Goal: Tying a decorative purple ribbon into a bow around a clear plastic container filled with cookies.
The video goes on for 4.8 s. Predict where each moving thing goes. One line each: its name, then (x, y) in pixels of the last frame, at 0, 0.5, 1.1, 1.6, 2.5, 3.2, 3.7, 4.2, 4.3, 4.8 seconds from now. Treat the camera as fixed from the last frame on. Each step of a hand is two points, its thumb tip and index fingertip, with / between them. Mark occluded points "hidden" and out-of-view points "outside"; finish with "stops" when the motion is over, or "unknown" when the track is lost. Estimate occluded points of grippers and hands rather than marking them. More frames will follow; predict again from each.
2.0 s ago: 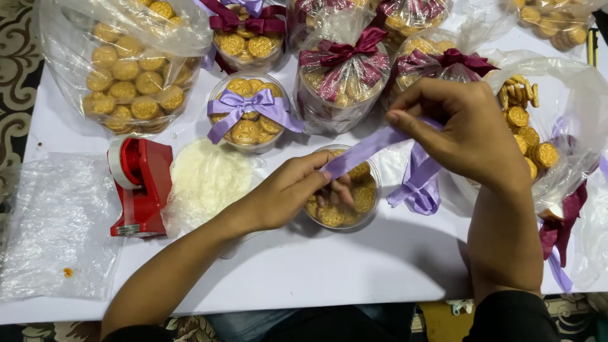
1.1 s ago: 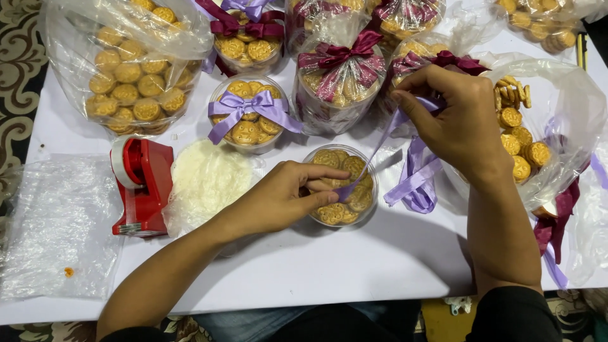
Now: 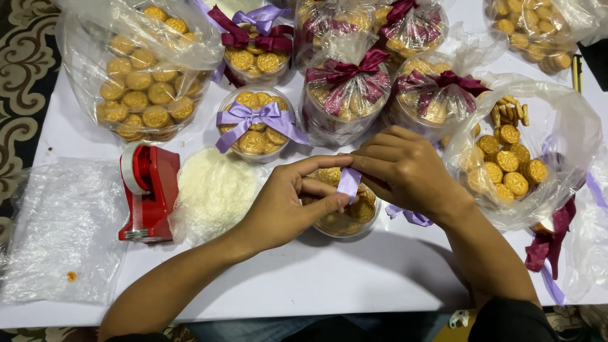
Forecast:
lavender satin ribbon: (350, 181) (347, 185) (343, 220) (423, 170) (400, 142) (360, 174) (354, 182) (349, 186) stops
left hand: (347, 200)/(354, 159) (345, 191)/(355, 153) (320, 157)/(332, 125) (336, 192)/(370, 164) (349, 200)/(359, 157) (348, 199)/(351, 157) (351, 200)/(350, 166) (349, 195)/(347, 165) (346, 196)/(347, 165) (349, 200)/(354, 169)
right hand: (354, 169)/(348, 165) (341, 180)/(339, 179) (349, 268)/(350, 273) (426, 123)/(403, 124) (427, 99)/(409, 90) (394, 154)/(395, 131) (353, 174)/(344, 161) (350, 179)/(345, 168) (349, 178)/(342, 165) (345, 179)/(339, 169)

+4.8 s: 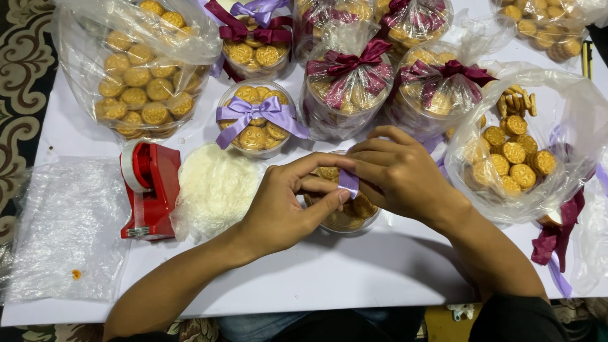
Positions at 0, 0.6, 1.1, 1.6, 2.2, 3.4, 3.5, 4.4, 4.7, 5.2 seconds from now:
lavender satin ribbon: (348, 182) (344, 192) (359, 202) (360, 200) (370, 183) (340, 173) (333, 176) (344, 194) (372, 177) (361, 191)
left hand: (350, 196)/(354, 165) (310, 164)/(340, 138) (331, 165)/(361, 146) (330, 179)/(356, 149) (354, 219)/(346, 138) (319, 168)/(319, 115) (320, 167)/(305, 99) (338, 164)/(289, 85) (364, 211)/(343, 135) (364, 228)/(372, 183)
right hand: (346, 174)/(340, 165) (345, 221)/(333, 227) (371, 165)/(357, 180) (370, 159)/(356, 172) (386, 126)/(404, 156) (337, 192)/(330, 180) (330, 208)/(327, 205) (380, 252)/(375, 263) (404, 150)/(383, 152) (367, 137)/(349, 143)

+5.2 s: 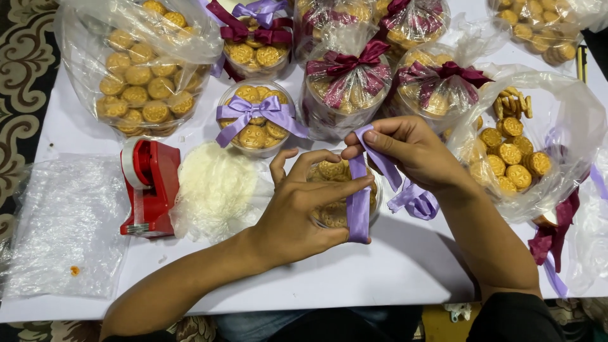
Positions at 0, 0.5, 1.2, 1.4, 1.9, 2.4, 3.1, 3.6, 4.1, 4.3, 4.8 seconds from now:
lavender satin ribbon: (359, 190) (346, 187) (308, 144) (318, 143) (336, 194) (345, 176) (341, 184) (332, 177) (346, 173) (344, 168) (338, 160)
left hand: (362, 227)/(369, 182) (353, 225)/(350, 159) (317, 152)/(292, 93) (321, 158)/(303, 100) (358, 200)/(353, 152) (345, 202)/(354, 154) (354, 197)/(345, 147) (335, 181)/(324, 124) (346, 196)/(339, 137) (350, 194)/(336, 138) (338, 184)/(331, 133)
right hand: (365, 138)/(348, 143) (352, 148)/(346, 169) (333, 199)/(324, 194) (365, 190)/(356, 186) (344, 204)/(335, 201) (333, 216)/(338, 203) (336, 182)/(315, 161) (347, 213)/(359, 215) (385, 151)/(376, 156) (361, 151)/(363, 139) (357, 141)/(353, 134)

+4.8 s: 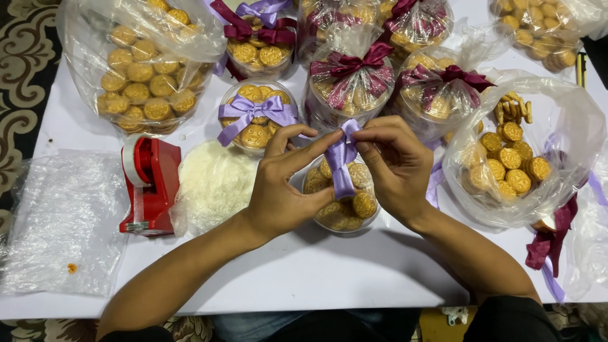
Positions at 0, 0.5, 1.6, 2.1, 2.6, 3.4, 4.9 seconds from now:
left hand: (340, 184)/(334, 133) (337, 178)/(332, 129) (341, 180)/(335, 127) (348, 183)/(344, 128) (345, 184)/(338, 127) (340, 179)/(330, 120) (317, 162)/(325, 117)
right hand: (360, 142)/(356, 134) (345, 160)/(349, 127) (350, 149)/(344, 141) (365, 163)/(360, 162) (348, 158)/(351, 154) (385, 162)/(368, 143) (351, 184)/(356, 190)

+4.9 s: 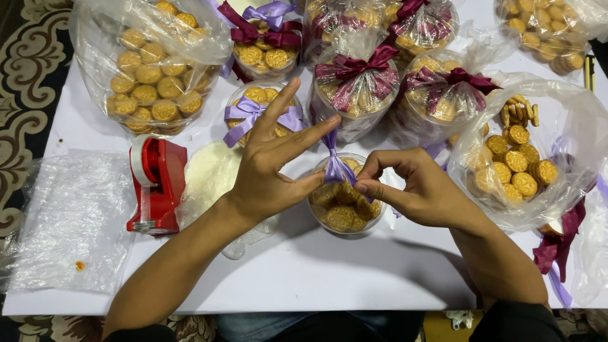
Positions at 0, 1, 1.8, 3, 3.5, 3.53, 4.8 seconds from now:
lavender satin ribbon: (336, 166) (351, 173) (334, 164) (334, 160) (321, 154) (320, 155) (340, 173)
left hand: (322, 165)/(331, 121) (343, 185)/(351, 143) (331, 158)/(334, 134) (335, 155)/(323, 130) (324, 141)/(302, 126) (325, 142)/(302, 126) (341, 173)/(340, 157)
right hand: (355, 186)/(361, 193) (364, 157)/(374, 167) (352, 161)/(354, 156) (360, 165)/(369, 166) (328, 203)/(334, 186) (328, 203)/(332, 187) (354, 161)/(358, 165)

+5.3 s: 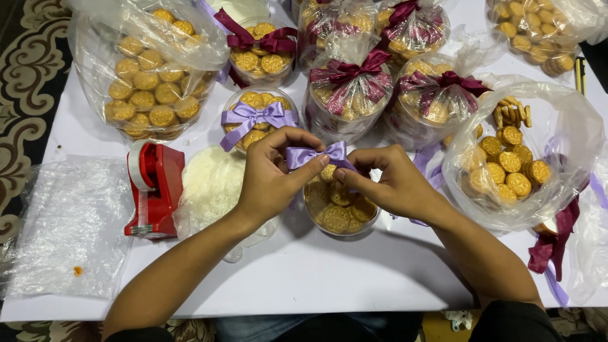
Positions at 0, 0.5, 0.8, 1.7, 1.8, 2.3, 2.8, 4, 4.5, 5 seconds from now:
lavender satin ribbon: (323, 157) (326, 167) (318, 160) (326, 173) (325, 176) (337, 164) (337, 172) (339, 164) (395, 162) (382, 159)
left hand: (328, 156)/(317, 138) (339, 165)/(340, 167) (327, 150)/(331, 162) (334, 178)/(336, 158) (339, 183)/(340, 162) (319, 155)/(329, 146) (335, 176)/(337, 157) (335, 168)/(335, 151) (344, 181)/(349, 163) (343, 193)/(351, 191)
right hand: (334, 174)/(340, 186) (337, 175)/(336, 186) (327, 192)/(328, 203) (345, 181)/(337, 151) (343, 171)/(344, 166) (356, 157)/(358, 160) (348, 172)/(350, 170) (352, 171)/(347, 143) (414, 154)/(408, 150) (391, 171)/(409, 169)

